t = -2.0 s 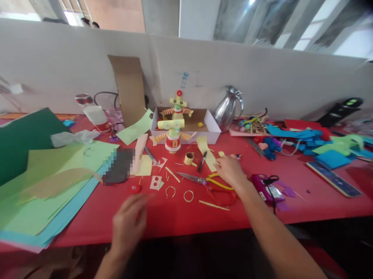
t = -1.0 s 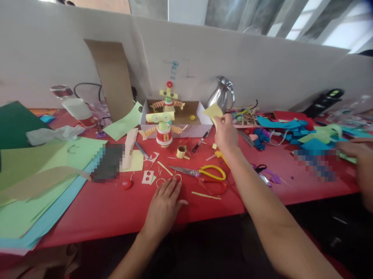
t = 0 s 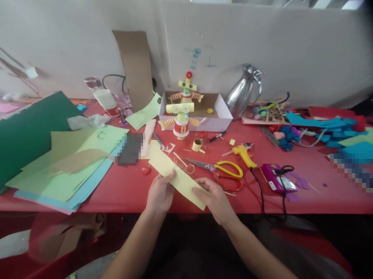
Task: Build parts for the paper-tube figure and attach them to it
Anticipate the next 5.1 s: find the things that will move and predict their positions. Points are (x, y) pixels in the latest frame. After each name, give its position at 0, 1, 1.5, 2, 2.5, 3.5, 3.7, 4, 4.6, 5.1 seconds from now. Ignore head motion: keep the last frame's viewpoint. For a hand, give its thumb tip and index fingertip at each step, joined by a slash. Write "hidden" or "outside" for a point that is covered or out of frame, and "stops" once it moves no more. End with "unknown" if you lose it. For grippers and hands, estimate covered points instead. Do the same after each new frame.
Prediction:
wide yellow paper strip: (178, 177) (179, 181) (177, 185) (170, 183) (166, 172) (169, 174) (169, 175) (172, 182) (172, 182) (163, 166)
left hand: (176, 169)/(175, 166) (155, 176)/(154, 174) (148, 183)/(147, 181) (138, 178)/(138, 180) (173, 176)/(172, 164) (172, 167)/(172, 169) (165, 164)/(166, 165) (149, 160)/(152, 160) (153, 156)/(155, 158) (168, 163)/(168, 164)
right hand: (193, 188)/(194, 182) (202, 182)/(201, 175) (208, 183)/(204, 181) (207, 181)/(201, 186) (194, 176)/(195, 170) (182, 182)/(180, 182) (183, 185)/(181, 187) (185, 190)/(183, 192) (185, 190)/(183, 194) (173, 176)/(172, 179)

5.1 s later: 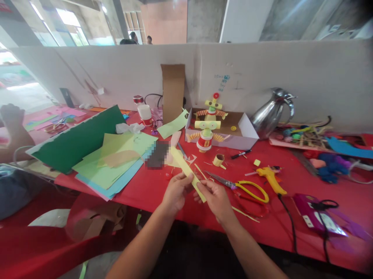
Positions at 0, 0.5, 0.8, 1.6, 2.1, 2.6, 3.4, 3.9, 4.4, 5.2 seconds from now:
wide yellow paper strip: (188, 172) (177, 157) (195, 181) (187, 182) (177, 171) (179, 171) (183, 169) (183, 189) (190, 196) (178, 167)
left hand: (193, 170)/(193, 172) (186, 161)/(183, 162) (209, 188)/(207, 187) (201, 188)/(199, 190) (181, 175)/(174, 171) (184, 174)/(178, 169) (196, 173)/(194, 169) (189, 190)/(190, 188) (177, 173)/(178, 177) (188, 174)/(189, 173)
right hand: (197, 183)/(194, 187) (215, 206)/(217, 219) (203, 198)/(201, 203) (202, 203)/(200, 211) (255, 202)/(243, 186) (253, 197)/(243, 185) (202, 189)/(198, 184) (199, 203)/(201, 211) (206, 210)/(209, 222) (253, 199)/(243, 186)

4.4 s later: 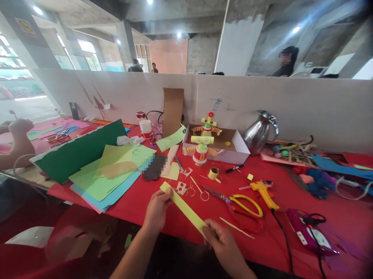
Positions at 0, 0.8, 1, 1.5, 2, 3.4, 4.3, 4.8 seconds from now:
wide yellow paper strip: (185, 208) (176, 179) (181, 181) (178, 181) (173, 166) (216, 216) (204, 174) hidden
red and yellow handled scissors: (230, 201) (230, 201) (230, 201) (230, 201) (230, 201) (246, 195) (270, 204) (265, 217)
left hand: (174, 184)/(175, 189) (185, 186)/(186, 186) (188, 188)/(188, 189) (183, 187)/(180, 185) (184, 171)/(182, 171) (222, 223)/(223, 216) (209, 187)/(206, 184) unknown
right hand: (202, 223)/(204, 238) (250, 215)/(239, 200) (247, 211)/(237, 198) (220, 162)/(216, 151) (217, 162)/(214, 152) (258, 213)/(251, 190) (283, 221)/(269, 217) (278, 225)/(256, 222)

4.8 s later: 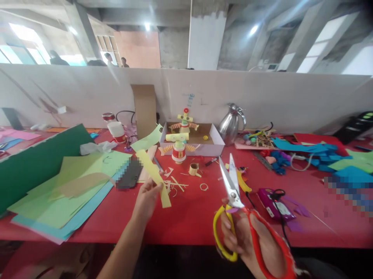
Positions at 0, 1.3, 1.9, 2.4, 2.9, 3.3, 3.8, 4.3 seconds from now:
wide yellow paper strip: hidden (195, 171) (187, 193) (156, 183) (181, 186) (190, 185) (198, 207) (206, 210)
red and yellow handled scissors: (237, 207) (228, 209) (241, 208) (232, 204) (221, 196) (216, 189) stops
right hand: (248, 212)/(230, 214) (229, 214)/(221, 215) (241, 213)/(231, 207) (234, 215)/(226, 208) (212, 203)/(212, 199) (216, 195)/(218, 185) (193, 200)/(187, 198) (216, 201)/(215, 200)

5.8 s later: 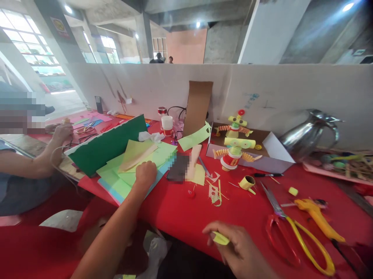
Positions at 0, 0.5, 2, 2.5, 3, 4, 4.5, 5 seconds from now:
wide yellow paper strip: (221, 239) (243, 233) outside outside outside outside outside outside
light green paper sheet: (145, 160) (148, 162) (198, 222) (199, 209) (198, 209) (198, 208) (199, 209) (196, 208)
left hand: (153, 169)/(153, 171) (153, 189)/(159, 187) (160, 226)/(161, 212) (159, 198)/(153, 207) (163, 193)/(156, 186) (209, 238)/(216, 218) (174, 228)/(178, 206) (203, 227)/(204, 223)
right hand: (213, 237)/(203, 237) (242, 233)/(233, 207) (247, 238)/(250, 252) (237, 220)/(249, 235) (236, 215)/(241, 220) (247, 251)/(240, 233) (236, 251)/(229, 229) (236, 243)/(229, 228)

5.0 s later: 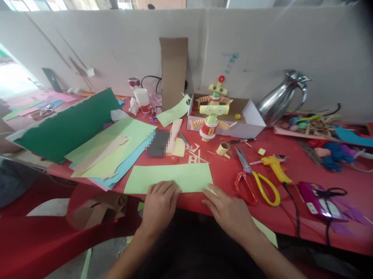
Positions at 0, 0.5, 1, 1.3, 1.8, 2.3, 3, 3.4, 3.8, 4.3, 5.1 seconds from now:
wide yellow paper strip: (263, 230) (255, 210) (248, 194) (245, 186) (245, 180) (207, 167) (245, 177) (227, 176) (210, 175) (257, 201) (256, 210)
left hand: (179, 192)/(180, 188) (173, 178)/(178, 166) (171, 178)/(178, 167) (172, 179)/(179, 173) (173, 176)/(179, 175) (176, 175)/(178, 176) (174, 183)/(181, 179) (170, 186)/(180, 182) (170, 179)/(177, 176) (165, 190)/(176, 187) (162, 198)/(175, 195)
right hand: (206, 199)/(203, 189) (202, 171)/(199, 167) (204, 169)/(201, 167) (210, 171)/(204, 171) (210, 175)/(205, 176) (202, 176)/(201, 170) (214, 181)/(209, 183) (212, 180)/(206, 184) (206, 188)/(205, 181) (216, 197)/(206, 194) (212, 205)/(204, 198)

